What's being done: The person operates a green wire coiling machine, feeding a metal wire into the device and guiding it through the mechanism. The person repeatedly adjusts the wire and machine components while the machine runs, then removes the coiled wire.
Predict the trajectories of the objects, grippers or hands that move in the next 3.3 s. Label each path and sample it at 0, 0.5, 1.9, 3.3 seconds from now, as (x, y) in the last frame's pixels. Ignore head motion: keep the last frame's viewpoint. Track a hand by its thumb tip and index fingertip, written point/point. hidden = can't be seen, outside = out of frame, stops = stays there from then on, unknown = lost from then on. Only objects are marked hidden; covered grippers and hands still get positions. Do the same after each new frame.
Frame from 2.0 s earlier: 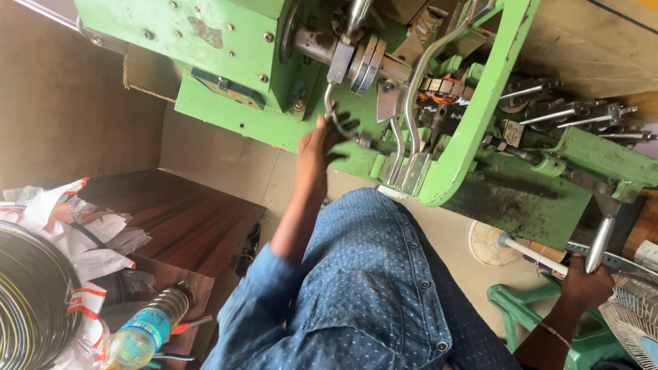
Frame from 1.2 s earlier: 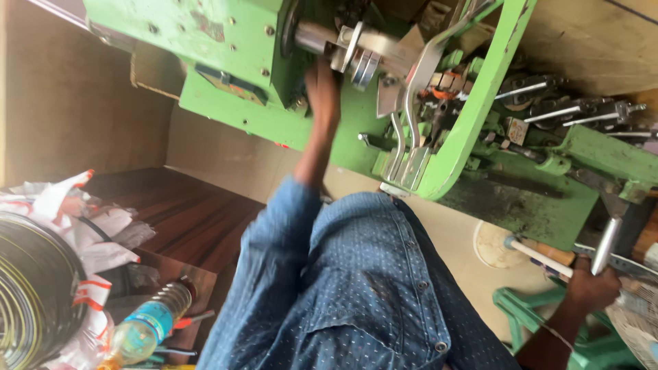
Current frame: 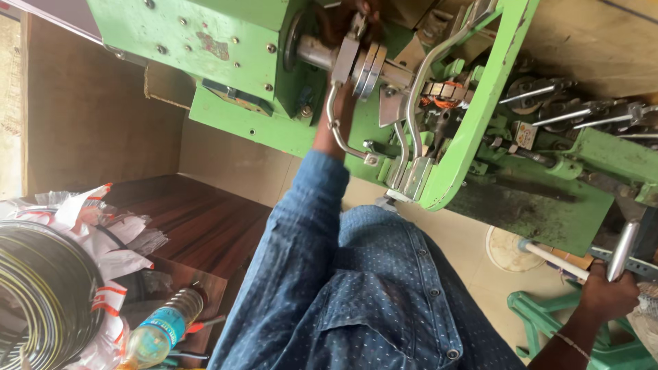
curved steel winding flyer arm: (333, 92) (354, 46) (341, 104) hidden
chrome lever handle: (622, 251) (619, 246) (638, 238) (623, 248)
left hand: (351, 92)/(353, 77) (341, 44)/(340, 30) (416, 0)/(397, 7) unknown
right hand: (599, 263)/(612, 267) (599, 261)/(610, 261) (611, 256)/(621, 262) (603, 263)/(614, 264)

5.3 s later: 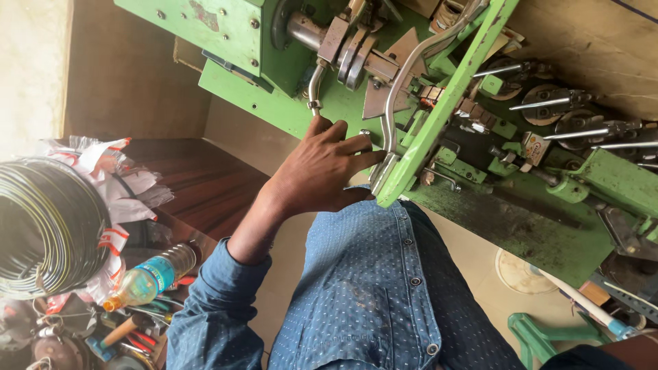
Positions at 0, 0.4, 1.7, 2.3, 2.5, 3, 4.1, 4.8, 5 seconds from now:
curved steel winding flyer arm: (316, 79) (315, 79) (326, 89) (297, 97) (304, 98) (311, 82) (301, 87) (310, 88) (311, 87)
stator core with copper windings: (468, 111) (468, 111) (443, 79) (441, 83) (442, 87) (442, 87) (412, 80) (400, 80) (404, 82)
chrome lever handle: hidden outside outside outside outside (631, 295) hidden hidden hidden
left hand: (370, 197)/(381, 154) (365, 187)/(385, 151) (361, 159)/(383, 139) (341, 163)/(327, 138) (342, 169)/(351, 148) (348, 181)/(363, 150) (354, 191)/(364, 143) (356, 164)/(366, 136) (357, 161)/(366, 136)

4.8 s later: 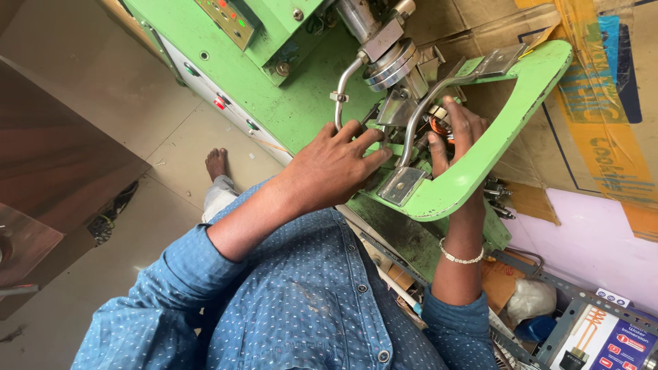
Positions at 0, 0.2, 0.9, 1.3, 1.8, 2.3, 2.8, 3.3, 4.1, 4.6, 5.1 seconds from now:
curved steel winding flyer arm: (347, 75) (345, 75) (349, 77) (341, 80) (341, 77) (343, 77) (341, 76) (341, 78) (408, 53) (460, 57) (460, 57)
stator core with copper windings: (442, 118) (441, 121) (448, 121) (444, 125) (446, 127) (446, 123) (448, 127) (447, 128) (451, 116) (456, 125) (460, 140)
left hand: (362, 172)/(385, 150) (362, 168)/(381, 149) (356, 164)/(364, 159) (345, 168)/(354, 159) (344, 166)/(356, 158) (345, 167)/(356, 158) (351, 170)/(361, 157) (349, 162)/(359, 154) outside (235, 66)/(226, 52) (236, 57)/outside
right hand: (431, 132)/(442, 104) (429, 128)/(442, 98) (464, 93)/(450, 103) (466, 105)/(451, 114) (471, 167)/(479, 138) (426, 147)/(433, 126) (474, 131)/(472, 114) (477, 123)/(456, 111) (472, 122)/(459, 111) (481, 127)/(463, 117) (481, 140)/(464, 124)

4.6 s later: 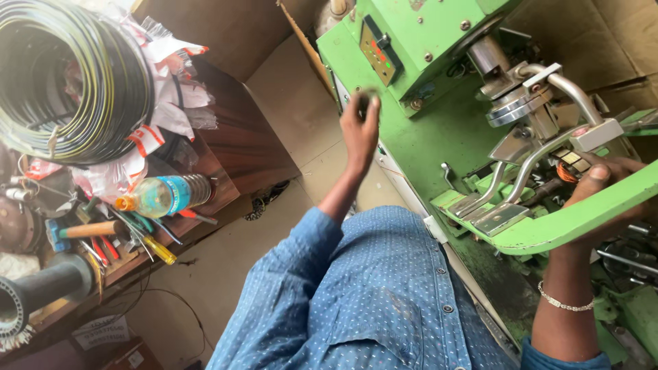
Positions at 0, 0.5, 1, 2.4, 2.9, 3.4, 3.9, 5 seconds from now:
curved steel winding flyer arm: (550, 77) (550, 77) (550, 77) (550, 77) (550, 77) (550, 77) (550, 77) (485, 98)
left hand: (381, 99)/(377, 91) (382, 97)/(365, 51) (389, 99)/(371, 57) (374, 99)/(378, 61) (378, 99)/(380, 60) (383, 99)/(379, 60) (371, 92)/(373, 42) (471, 184)/(478, 178)
right hand: (602, 171)/(585, 164) (596, 174)/(580, 162) (603, 168)/(592, 163) (602, 178)/(591, 171) (605, 175)/(597, 167) (605, 173)/(587, 160) (608, 171)/(594, 160) (597, 163)/(584, 150)

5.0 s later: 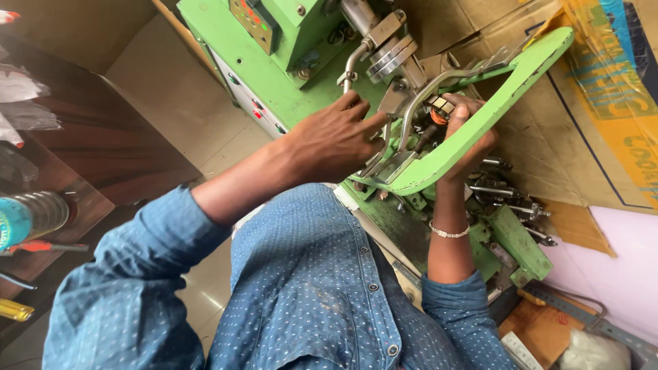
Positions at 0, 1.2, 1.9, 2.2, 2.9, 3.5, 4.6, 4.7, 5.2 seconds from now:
left hand: (363, 148)/(367, 141) (252, 141)/(234, 125) (246, 143)/(240, 128) (249, 164)/(233, 136) (257, 192)/(259, 184) (260, 193)/(261, 182) (259, 194)/(260, 184) stops
right hand: (461, 106)/(450, 96) (461, 101)/(448, 93) (461, 114)/(448, 108) (464, 114)/(449, 109) (455, 113)/(442, 103) (454, 117)/(442, 111) (473, 120)/(447, 106) (472, 120)/(447, 105) (467, 129)/(451, 110)

